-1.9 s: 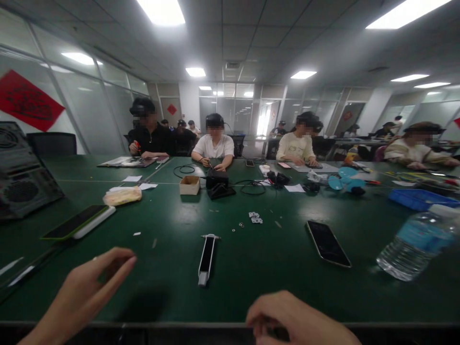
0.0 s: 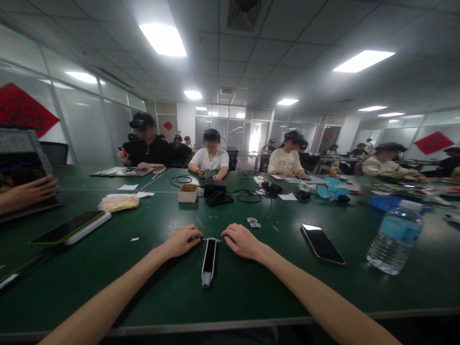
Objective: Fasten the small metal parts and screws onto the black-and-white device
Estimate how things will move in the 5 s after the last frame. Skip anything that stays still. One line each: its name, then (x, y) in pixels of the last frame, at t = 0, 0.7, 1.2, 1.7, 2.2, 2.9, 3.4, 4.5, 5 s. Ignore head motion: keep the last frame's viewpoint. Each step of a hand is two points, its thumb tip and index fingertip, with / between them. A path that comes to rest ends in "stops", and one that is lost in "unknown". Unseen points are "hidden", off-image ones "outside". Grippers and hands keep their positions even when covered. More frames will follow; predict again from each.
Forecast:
left hand: (200, 240)/(204, 239) (196, 242)/(198, 242) (196, 247)/(196, 246) (200, 236)/(203, 238) (199, 238)/(203, 240) (200, 239)/(205, 239) (200, 241)/(207, 238) stops

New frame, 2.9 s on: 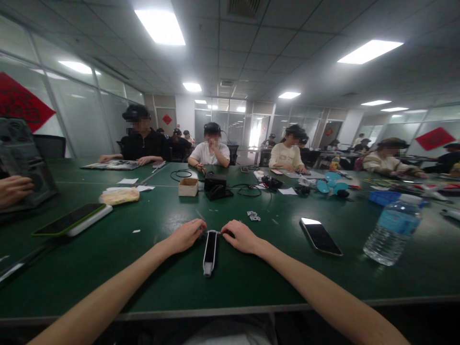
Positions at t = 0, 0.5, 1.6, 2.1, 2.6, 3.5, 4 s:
small metal hinge plate: (255, 218) (255, 218) (255, 218) (255, 218) (253, 219) (248, 219) (215, 238)
left hand: (201, 231)/(206, 231) (201, 233)/(207, 230) (204, 234)/(208, 231) (205, 236)/(209, 232) (205, 235)/(209, 231) (204, 233)/(208, 230) (214, 246)/(206, 249)
right hand: (224, 235)/(221, 235) (225, 236)/(222, 235) (221, 235)/(221, 235) (222, 235)/(222, 235) (249, 212)/(248, 213) (251, 213)/(252, 215) (219, 235)/(219, 236)

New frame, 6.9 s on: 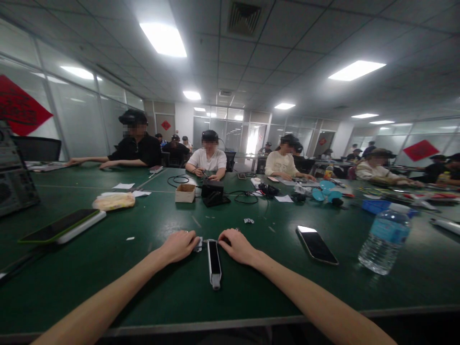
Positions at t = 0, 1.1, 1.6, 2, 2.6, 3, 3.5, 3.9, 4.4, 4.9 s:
small metal hinge plate: (249, 220) hidden (243, 225) (231, 239) (229, 242) (225, 245) stops
right hand: (220, 243)/(218, 243) (237, 226)/(235, 223) (247, 230)/(241, 225) (233, 240)/(225, 239) (228, 245)/(224, 241) (222, 246)/(219, 242) (221, 247)/(218, 243) (220, 246)/(217, 242) (241, 231)/(237, 229) (240, 231)/(238, 232)

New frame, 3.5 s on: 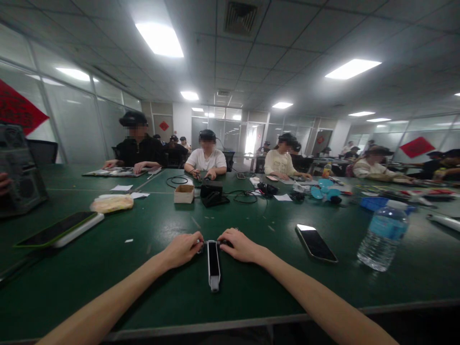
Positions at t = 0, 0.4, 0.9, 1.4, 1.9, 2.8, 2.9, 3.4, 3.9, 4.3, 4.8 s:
right hand: (220, 247)/(217, 243) (219, 247)/(217, 242) (241, 231)/(236, 228) (240, 231)/(238, 232) (240, 233)/(236, 233) (224, 241)/(219, 240) stops

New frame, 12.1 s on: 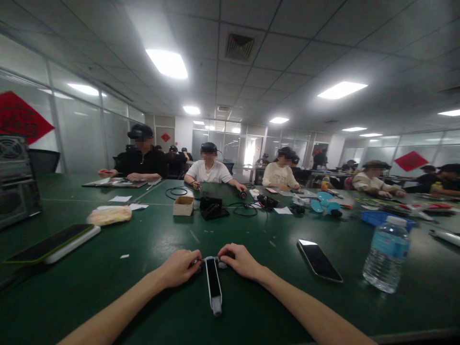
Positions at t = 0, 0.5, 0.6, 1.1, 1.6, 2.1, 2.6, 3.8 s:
right hand: (223, 258)/(218, 258) (223, 256)/(219, 257) (223, 255)/(218, 257) (222, 256)/(217, 257) (221, 258)/(218, 258) (220, 259)/(217, 257) (241, 246)/(235, 244) (237, 250)/(232, 247)

